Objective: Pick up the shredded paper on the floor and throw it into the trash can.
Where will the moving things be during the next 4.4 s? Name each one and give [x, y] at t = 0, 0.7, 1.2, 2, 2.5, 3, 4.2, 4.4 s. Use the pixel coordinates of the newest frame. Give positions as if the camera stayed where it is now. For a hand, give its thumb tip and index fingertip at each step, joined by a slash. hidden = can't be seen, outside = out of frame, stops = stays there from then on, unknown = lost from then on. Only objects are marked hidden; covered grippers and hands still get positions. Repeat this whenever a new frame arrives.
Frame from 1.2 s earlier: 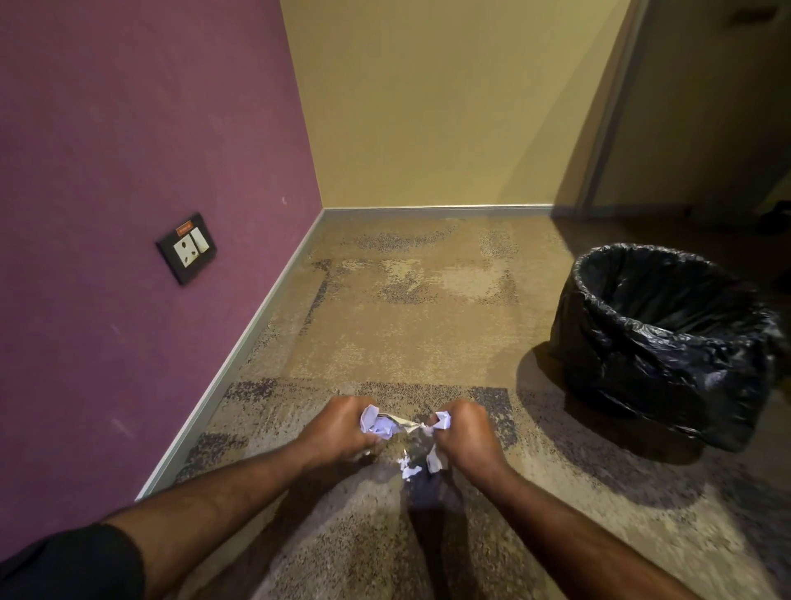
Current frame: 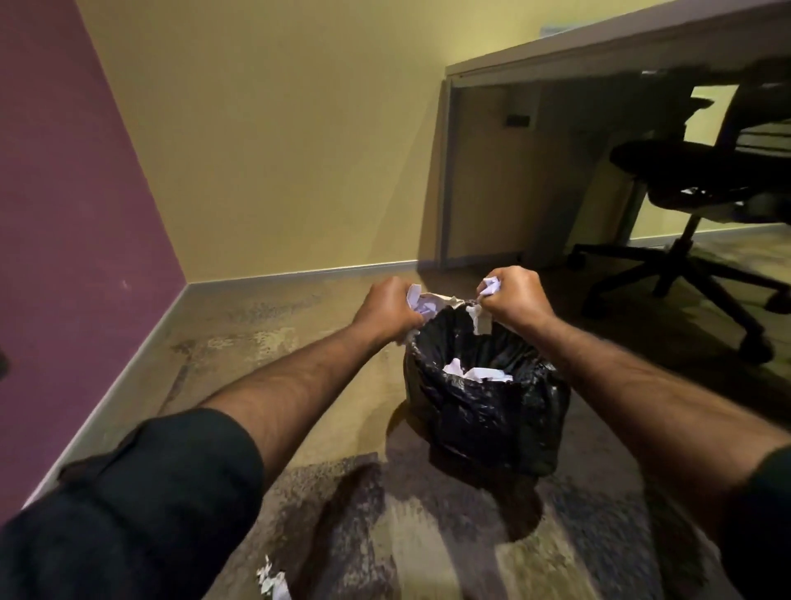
bunch of shredded paper: [452, 303] [472, 355] [472, 355] hidden hidden hidden hidden hidden
small white paper scrap: [273, 581] [273, 581] [273, 581] [273, 581] [273, 581] [283, 587] [330, 408] [416, 345]
left hand: [430, 315]/[415, 310] [469, 310]/[448, 267] [446, 300]/[421, 259] [292, 415]/[267, 369] [292, 569]/[268, 557] [272, 593]/[281, 590] [330, 399]/[332, 396] [412, 333]/[415, 332]
right hand: [490, 300]/[482, 302] [490, 301]/[496, 282] [471, 297]/[482, 282] [331, 413]/[347, 384] [339, 478]/[351, 448] [356, 476]/[364, 442] [362, 499]/[365, 430] [358, 494]/[363, 427]

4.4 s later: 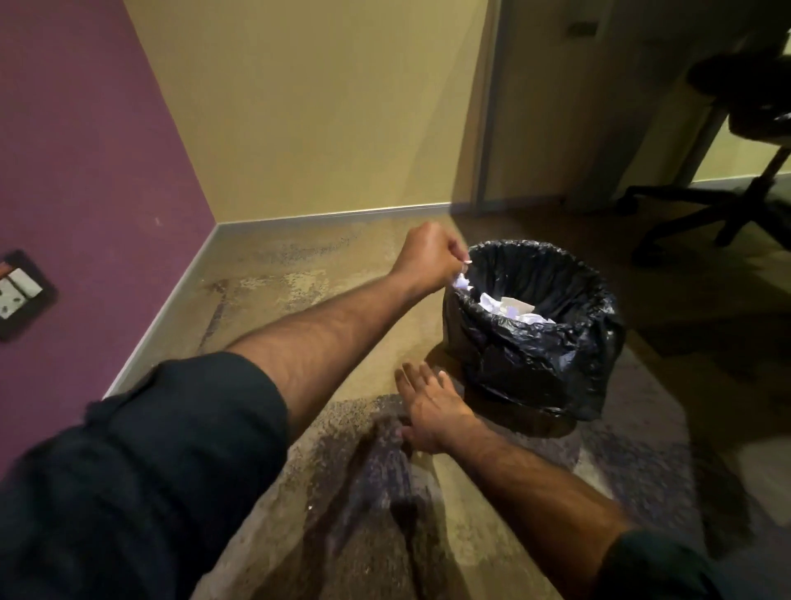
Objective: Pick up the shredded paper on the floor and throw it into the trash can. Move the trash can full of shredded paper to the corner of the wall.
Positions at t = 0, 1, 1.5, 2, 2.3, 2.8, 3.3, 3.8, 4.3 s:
trash can with black liner: [533, 327] [528, 321] [492, 284] [289, 107] [236, 66] [193, 86] [223, 161] [231, 190] [219, 168]
left hand: [457, 269]/[461, 268] [466, 273]/[448, 275] [412, 253]/[407, 255] [210, 104]/[216, 120] [164, 71]/[171, 88] [144, 97]/[144, 108] [186, 168]/[179, 170] [195, 195]/[190, 203] [184, 162]/[173, 180]
right hand: [395, 428]/[400, 365] [591, 281]/[614, 298] [547, 261]/[561, 277] [372, 92]/[379, 114] [304, 43]/[317, 65] [248, 69]/[266, 96] [256, 168]/[264, 172] [261, 192]/[270, 195] [245, 150]/[268, 165]

